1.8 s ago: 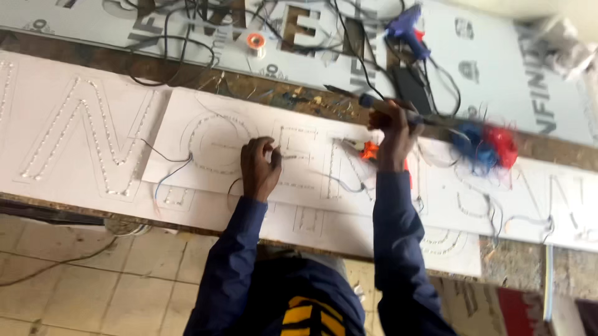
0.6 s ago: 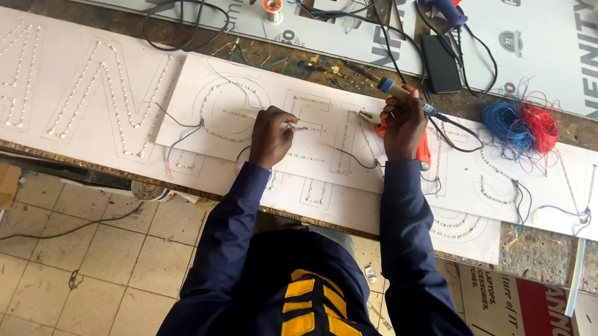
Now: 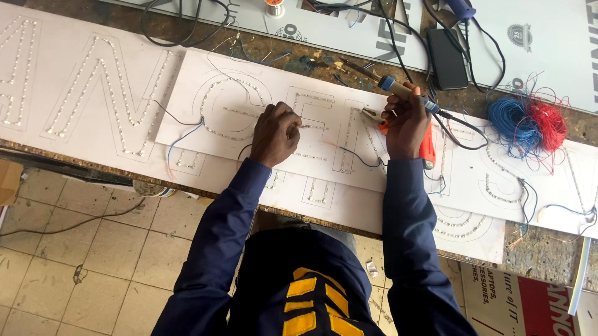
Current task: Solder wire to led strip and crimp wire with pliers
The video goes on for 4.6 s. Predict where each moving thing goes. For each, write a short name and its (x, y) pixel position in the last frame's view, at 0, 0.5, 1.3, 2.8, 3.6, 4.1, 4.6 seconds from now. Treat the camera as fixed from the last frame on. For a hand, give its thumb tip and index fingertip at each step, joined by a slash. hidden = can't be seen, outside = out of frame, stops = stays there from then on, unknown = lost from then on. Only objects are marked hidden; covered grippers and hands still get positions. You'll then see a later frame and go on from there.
soldering iron with blue and cream handle: (393, 87) (391, 87) (389, 88) (416, 94) (437, 124) (433, 129) (446, 116)
orange-handled pliers: (378, 119) (378, 119) (378, 119) (378, 119) (378, 119) (378, 119) (406, 127)
left hand: (294, 129)/(298, 128) (294, 125)/(297, 127) (295, 135)/(307, 132) (281, 117)/(287, 109) (327, 155)/(332, 149) (369, 190)/(369, 170) (392, 137)/(403, 121)
right hand: (416, 89)/(405, 83) (414, 89)/(404, 84) (413, 89)/(402, 84) (440, 103)/(430, 92) (459, 143)/(452, 125) (407, 149)/(411, 138) (411, 136)/(427, 120)

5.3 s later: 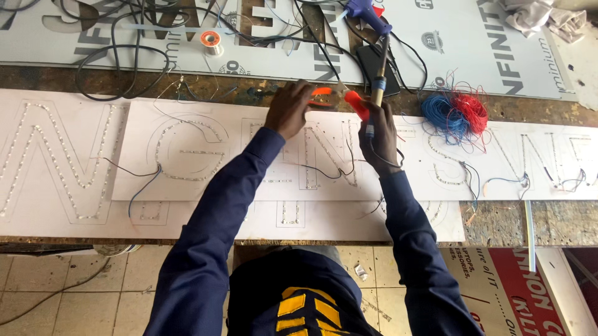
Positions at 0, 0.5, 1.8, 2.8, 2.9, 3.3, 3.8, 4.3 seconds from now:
soldering iron with blue and cream handle: (377, 91) (358, 82) (364, 132) (381, 89) (384, 84) (367, 99) (330, 85) (347, 86)
orange-handled pliers: (317, 96) (306, 90) (289, 94) stops
red-orange utility knife: (356, 103) (342, 90) (322, 104) stops
white sign board with wired LED letters: (353, 157) (353, 157) (359, 159) (328, 162) (324, 161) (302, 160) (290, 159) (290, 159)
thin piece of silver solder wire: (175, 118) (175, 118) (175, 118) (175, 118) (175, 118) (175, 118) (175, 118) (155, 110)
left hand: (307, 108)/(315, 89) (302, 105)/(305, 93) (335, 107)/(319, 93) (271, 104)/(258, 112) (262, 105)/(250, 112) (232, 107)/(221, 113) (252, 98)/(253, 90) (220, 74)/(221, 76)
right hand: (365, 122)/(363, 102) (350, 107)/(345, 92) (357, 158)/(351, 144) (366, 122)/(367, 107) (369, 118)/(370, 101) (355, 130)/(355, 117) (315, 111)/(316, 96) (332, 119)/(329, 99)

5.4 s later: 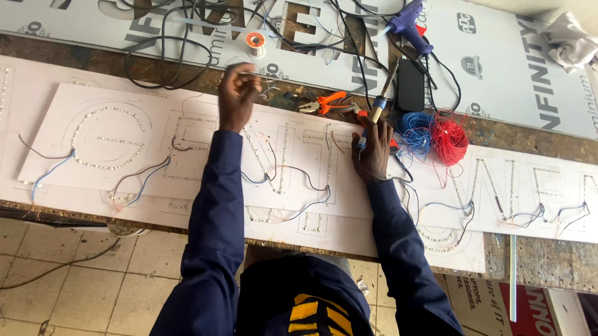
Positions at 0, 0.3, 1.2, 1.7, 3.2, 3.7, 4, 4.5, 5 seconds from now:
soldering iron with blue and cream handle: (377, 107) (375, 109) (387, 108) (366, 101) (350, 102) (361, 97) (359, 98) (351, 99) (366, 119)
thin piece of silver solder wire: (262, 77) (284, 92) (271, 86) hidden hidden hidden hidden hidden hidden
short red jumper wire: (336, 143) (336, 143) (336, 143) (319, 125) hidden (329, 119) (330, 119) (325, 119) (334, 140)
left hand: (259, 85)/(253, 66) (282, 103)/(284, 98) (303, 104)/(290, 119) (317, 120)/(311, 124) (293, 115)/(298, 86) (326, 116)/(337, 103) (325, 117)/(333, 111) (321, 117)/(325, 117) (303, 104)/(308, 106)
right hand: (354, 133)/(360, 117) (351, 133)/(357, 117) (350, 126)/(358, 124) (326, 120)/(341, 123) (332, 122)/(334, 121) (344, 120)/(346, 113) (334, 120)/(345, 111) (330, 123)/(335, 116) (344, 142)/(342, 141)

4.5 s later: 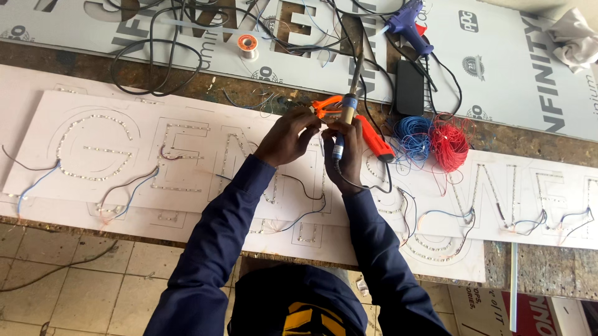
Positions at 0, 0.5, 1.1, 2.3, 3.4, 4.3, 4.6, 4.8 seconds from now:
soldering iron with blue and cream handle: (349, 108) (364, 130) (336, 195) (381, 133) (366, 130) stops
short red jumper wire: (321, 129) (331, 150) (331, 150) (331, 150) (329, 147) (330, 143) (330, 141) (322, 132)
left hand: (317, 127)/(322, 127) (298, 112)/(304, 114) (304, 122)/(309, 120) (306, 124)/(303, 127) (328, 146)/(329, 137) (321, 146)/(327, 139) (318, 137)/(326, 135) (309, 132)/(317, 130)
right hand: (326, 132)/(332, 127) (341, 154)/(339, 153) (316, 225)/(326, 224) (345, 149)/(354, 149) (343, 153)/(349, 143) stops

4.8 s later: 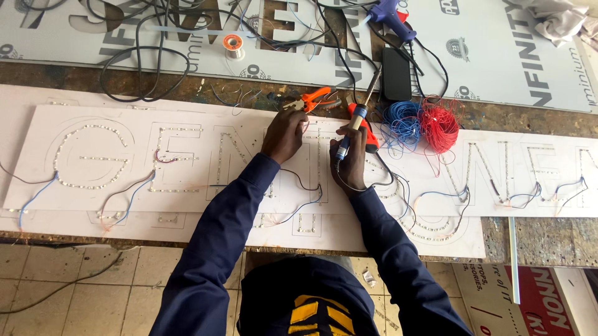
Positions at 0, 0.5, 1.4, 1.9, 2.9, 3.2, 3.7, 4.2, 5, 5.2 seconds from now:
soldering iron with blue and cream handle: (358, 117) (359, 116) (359, 116) (360, 117) (374, 104) (365, 100) (357, 103) (344, 105) (388, 114) (392, 127)
left hand: (300, 124)/(307, 122) (301, 128)/(308, 122) (299, 131)/(305, 127) (300, 132)/(307, 118) (305, 125)/(316, 112) (306, 128)/(318, 127) (310, 128)/(315, 129) (314, 130)/(319, 130) (296, 133)/(295, 134) (296, 134)/(294, 135)
right hand: (335, 139)/(340, 132) (336, 140)/(342, 132) (338, 138)/(343, 131) (338, 139)/(344, 132) (345, 124)/(354, 120) (340, 119)/(347, 119) (331, 124)/(342, 121) (325, 129)/(334, 123) (407, 124)/(400, 104) (425, 125)/(401, 119)

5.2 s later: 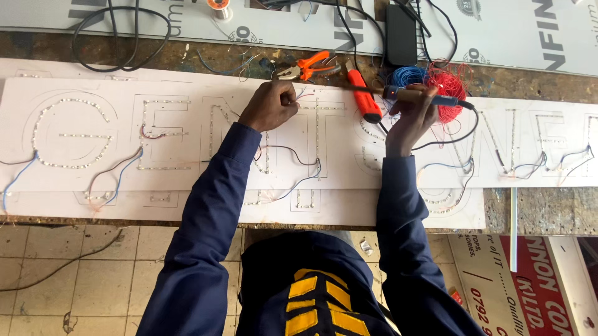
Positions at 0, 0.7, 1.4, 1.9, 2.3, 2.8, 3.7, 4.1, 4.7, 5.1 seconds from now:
soldering iron with blue and cream handle: (400, 94) (388, 102) stops
short red jumper wire: (305, 95) (311, 96) (315, 104) stops
left hand: (294, 104)/(292, 105) (305, 102)/(304, 103) (308, 105)/(312, 106) stops
right hand: (436, 91)/(409, 85) (419, 88)/(394, 95) (413, 85)/(390, 94) stops

